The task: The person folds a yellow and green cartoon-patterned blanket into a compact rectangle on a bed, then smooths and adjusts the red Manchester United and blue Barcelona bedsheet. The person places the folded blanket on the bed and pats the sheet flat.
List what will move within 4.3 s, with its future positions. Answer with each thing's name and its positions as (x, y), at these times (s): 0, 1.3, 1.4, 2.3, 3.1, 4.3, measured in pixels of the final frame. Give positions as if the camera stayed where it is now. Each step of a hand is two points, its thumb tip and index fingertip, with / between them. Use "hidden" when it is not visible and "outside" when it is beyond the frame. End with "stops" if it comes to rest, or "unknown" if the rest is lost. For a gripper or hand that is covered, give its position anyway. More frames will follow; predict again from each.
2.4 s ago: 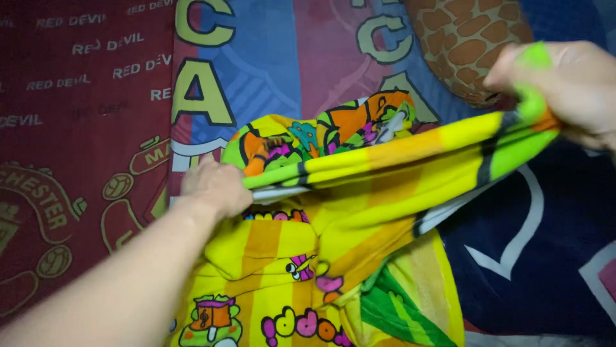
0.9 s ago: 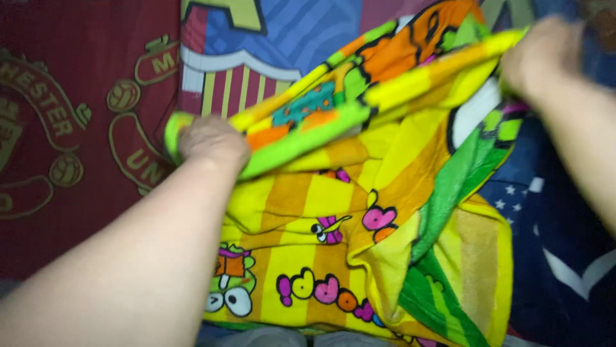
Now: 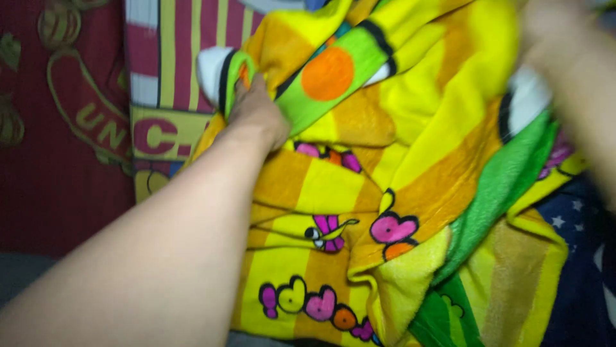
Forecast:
yellow and green cartoon blanket: (375, 178) (379, 201) (390, 212) outside hidden hidden
left hand: (276, 127)/(257, 72) outside unknown
right hand: (445, 94)/(446, 87) outside unknown

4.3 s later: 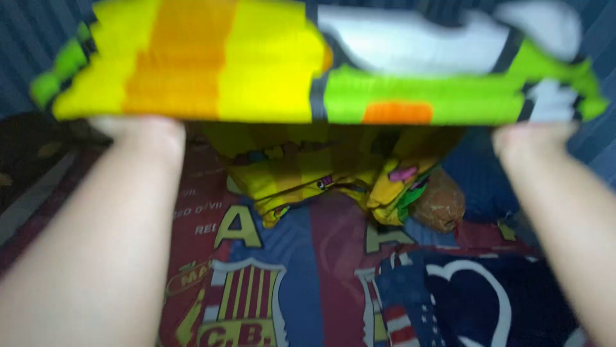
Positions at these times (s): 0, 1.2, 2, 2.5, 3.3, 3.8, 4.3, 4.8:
yellow and green cartoon blanket: (322, 106) (300, 328) outside (307, 331) (316, 305) (323, 252) (325, 264) (319, 273)
left hand: (116, 164)/(145, 132) outside outside outside (141, 261)/(156, 278) (233, 177)/(212, 168) (256, 302)/(248, 299) (256, 309)/(247, 310)
right hand: (513, 160)/(481, 137) outside outside outside (491, 335)/(478, 335) (437, 214)/(433, 228) (401, 311)/(400, 318) (394, 305)/(391, 311)

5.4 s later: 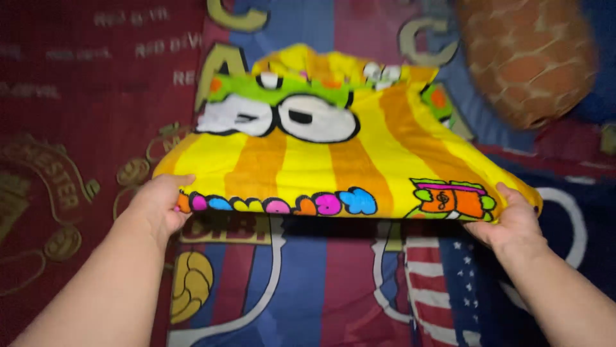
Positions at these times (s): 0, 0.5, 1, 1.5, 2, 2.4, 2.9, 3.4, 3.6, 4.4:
yellow and green cartoon blanket: (332, 149) (357, 198) hidden hidden hidden hidden outside outside outside outside
left hand: (192, 177)/(193, 173) (63, 129)/(114, 129) unknown
right hand: (497, 181)/(478, 175) outside/(575, 151) outside unknown

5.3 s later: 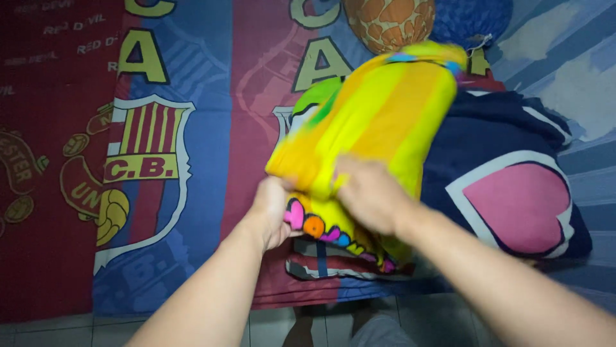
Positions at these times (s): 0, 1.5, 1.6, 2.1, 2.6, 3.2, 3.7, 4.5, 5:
yellow and green cartoon blanket: (366, 154) (333, 37) (360, 32) (497, 151) (493, 150) (486, 155) (482, 162) (481, 139) (490, 139)
left hand: (314, 187)/(318, 186) (279, 12)/outside outside (505, 137)/(477, 94) (440, 208)/(460, 151) (444, 168)/(433, 148) (419, 97)/(416, 80) (455, 132)/(439, 94) (454, 110)/(453, 72)
right hand: (344, 185)/(335, 173) outside outside (615, 121)/(610, 137) (594, 181)/outside (592, 169)/(594, 167) (562, 110)/(564, 98) (517, 130)/(530, 103) (498, 117)/(520, 88)

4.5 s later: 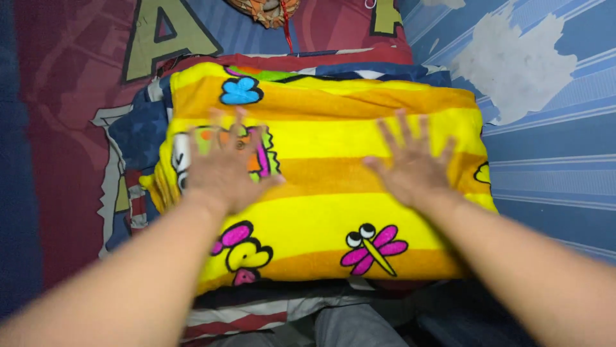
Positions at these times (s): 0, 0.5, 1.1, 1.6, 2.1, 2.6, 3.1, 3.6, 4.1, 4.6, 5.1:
yellow and green cartoon blanket: (322, 178) (329, 181) (324, 181) (340, 208) (321, 213) (338, 218) (340, 216) (340, 218) (344, 201) stops
left hand: (282, 179)/(262, 123) (281, 147)/(266, 96) (246, 154)/(201, 113) (218, 209)/(179, 225) (130, 227)/(118, 224) (284, 285)/(241, 230) (252, 304)/(274, 232) (347, 231)/(317, 168) (315, 203)/(308, 120) (253, 125)/(243, 107) (249, 89)/(236, 68)
right hand: (366, 160)/(382, 120) (340, 148)/(363, 104) (393, 147)/(417, 112) (442, 214)/(462, 188) (495, 204)/(503, 180) (383, 274)/(409, 219) (402, 287)/(368, 244) (462, 146)/(448, 146) (478, 93)/(477, 95) (428, 84)/(427, 83) (422, 70)/(439, 69)

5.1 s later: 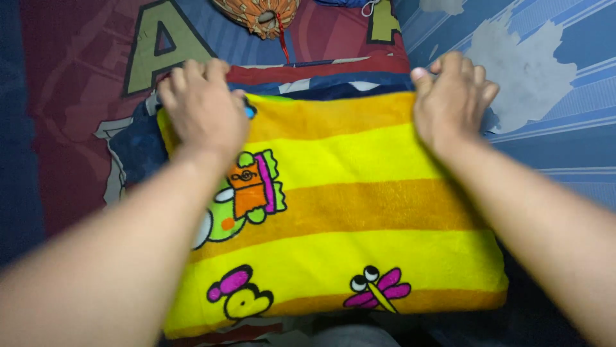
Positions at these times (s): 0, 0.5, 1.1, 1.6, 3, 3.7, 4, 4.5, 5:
yellow and green cartoon blanket: (332, 207) (323, 199) (321, 195) (309, 192) (314, 196) (330, 200) (330, 197) (333, 194) (337, 196)
left hand: (238, 92)/(225, 70) (284, 168)/(261, 119) (182, 114)/(164, 129) (132, 59)/(163, 61) (197, 143)/(199, 132) (241, 110)/(218, 77) (345, 178)/(325, 129) (306, 213)/(283, 165) (199, 235)/(172, 242)
right hand: (417, 71)/(435, 69) (377, 151)/(388, 108) (294, 120)/(288, 103) (255, 93)/(262, 100) (304, 135)/(288, 136) (416, 91)/(413, 78) (396, 165)/(413, 122) (352, 209)/(365, 164) (333, 290)/(341, 223)

